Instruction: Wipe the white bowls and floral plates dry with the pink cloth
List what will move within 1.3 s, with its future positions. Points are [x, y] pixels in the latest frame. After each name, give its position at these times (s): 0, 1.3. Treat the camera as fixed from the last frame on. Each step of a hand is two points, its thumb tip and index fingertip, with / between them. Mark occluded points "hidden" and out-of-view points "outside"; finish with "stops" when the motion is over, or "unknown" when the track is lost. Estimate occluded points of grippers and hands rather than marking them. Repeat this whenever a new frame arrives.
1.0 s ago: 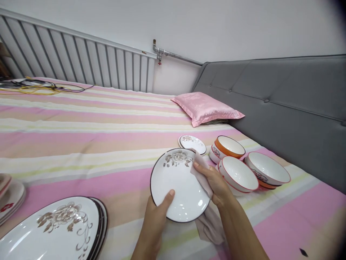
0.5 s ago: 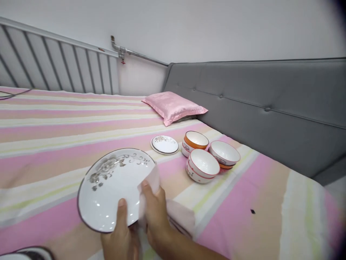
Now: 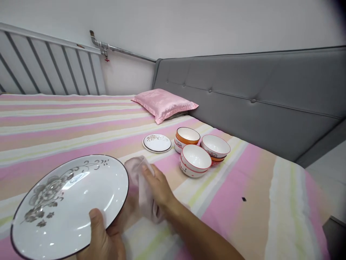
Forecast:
white floral plate with dark rim: [73, 204] [132, 161]
pink cloth: [143, 189] [143, 217]
left hand: [105, 205]/[76, 198] [98, 210]/[119, 199]
right hand: [144, 167]/[142, 163] [145, 170]/[148, 180]

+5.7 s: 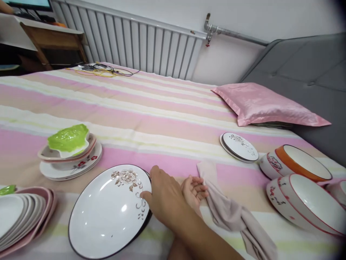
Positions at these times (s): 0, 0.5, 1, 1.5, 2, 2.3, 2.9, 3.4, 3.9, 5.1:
white floral plate with dark rim: [110, 209] [133, 193] [163, 172] [195, 172] [195, 171] [196, 172] [209, 178] [220, 186] [215, 184] [234, 190]
pink cloth: [230, 209] [230, 209] [230, 209] [230, 209] [240, 212] [285, 186] [283, 215] [243, 204] [234, 206] [225, 217]

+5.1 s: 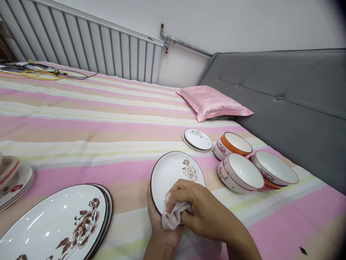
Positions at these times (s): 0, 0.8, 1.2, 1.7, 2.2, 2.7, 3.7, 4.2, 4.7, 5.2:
white floral plate with dark rim: [177, 185] [183, 190] [187, 193] [180, 187] [180, 188] [182, 190] [183, 191] [190, 196] [169, 184] [148, 178]
pink cloth: [174, 213] [195, 167] [175, 168] [177, 227] [206, 190] [174, 184] [218, 170] [204, 160] [201, 181] [189, 202]
left hand: [157, 184]/[170, 180] [158, 184]/[173, 175] [165, 183]/[178, 172] [156, 184]/[168, 185] [157, 183]/[171, 171] [161, 184]/[173, 176] [155, 182]/[172, 176] [161, 181]/[186, 175] [145, 185]/[155, 171] [122, 187]/[133, 167]
right hand: [189, 214]/[168, 215] [201, 167]/[191, 156] [181, 177]/[168, 163] [195, 224]/[168, 233] [204, 173]/[192, 163] [186, 187]/[167, 179] [221, 155]/[217, 145] [210, 158]/[202, 150] [191, 166]/[190, 149] [173, 178]/[165, 172]

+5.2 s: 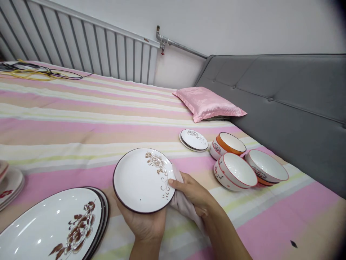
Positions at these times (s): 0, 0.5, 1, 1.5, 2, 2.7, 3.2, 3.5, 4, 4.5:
white floral plate with dark rim: [144, 180] [175, 171] [180, 168] [166, 162] [188, 172] [190, 173] [178, 178] [178, 170] [186, 182] [192, 191]
pink cloth: [185, 202] [203, 202] [206, 198] [185, 158] [208, 156] [215, 183] [191, 169] [171, 179] [197, 162] [195, 159]
left hand: [118, 189]/[130, 169] [156, 175]/[163, 167] [178, 179]/[174, 171] [168, 178]/[170, 169] [182, 185]/[181, 173] [178, 181]/[175, 175] [158, 190]/[164, 171] [160, 186]/[160, 179] [161, 186]/[168, 172] [172, 188]/[181, 174]
right hand: [169, 179]/[162, 173] [193, 162]/[189, 154] [208, 153]/[203, 141] [183, 169]/[189, 151] [217, 166]/[217, 145] [222, 152]/[211, 144] [202, 168]/[188, 166] [167, 198]/[155, 187] [206, 165]/[195, 154] [199, 159]/[190, 156]

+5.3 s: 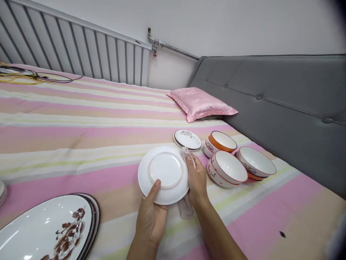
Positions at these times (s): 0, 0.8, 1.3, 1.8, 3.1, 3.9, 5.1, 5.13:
white floral plate with dark rim: [164, 175] [169, 179] [173, 169] [177, 195] [162, 183] [146, 174] stops
pink cloth: [187, 181] [184, 150] [179, 180] [167, 169] [160, 161] [162, 168] [177, 187] [176, 187]
left hand: [160, 180]/[152, 170] [177, 191]/[171, 178] [149, 196]/[146, 173] [187, 199]/[179, 183] [145, 179]/[155, 167] [118, 181]/[134, 165] stops
right hand: [189, 156]/[188, 150] [185, 162]/[184, 143] [144, 205]/[137, 195] [165, 180]/[158, 170] [160, 177]/[156, 157] [168, 181]/[155, 167] [172, 171]/[165, 156] [171, 172]/[164, 158]

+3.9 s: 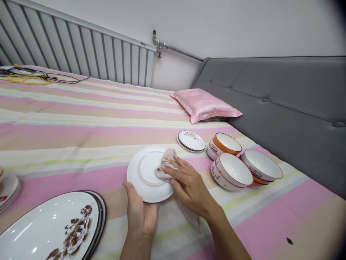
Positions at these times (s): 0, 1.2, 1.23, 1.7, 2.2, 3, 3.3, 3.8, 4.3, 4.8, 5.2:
white floral plate with dark rim: [152, 173] [155, 173] [154, 173] [156, 172] [177, 189] [147, 173] [158, 170] [172, 188] [168, 179] [152, 173] [156, 174]
pink cloth: [169, 168] [183, 187] [182, 187] [156, 177] [180, 159] [166, 172] [157, 178] [171, 162] [188, 184] [182, 191] [159, 188]
left hand: [125, 180]/[140, 164] [128, 180]/[143, 165] [126, 179]/[141, 165] [134, 182]/[149, 165] [163, 180]/[172, 172] [122, 179]/[141, 163] [136, 180]/[151, 163] [157, 178]/[166, 167] [142, 179]/[157, 165] [122, 181]/[141, 163] [128, 180]/[150, 164]
right hand: [174, 181]/[162, 167] [178, 171]/[171, 157] [177, 172]/[170, 158] [158, 189]/[145, 182] [181, 169]/[174, 156] [169, 183]/[157, 173] [160, 189]/[147, 182] [174, 174]/[165, 161] [186, 164]/[181, 149] [179, 176]/[169, 167] [167, 197]/[152, 199]

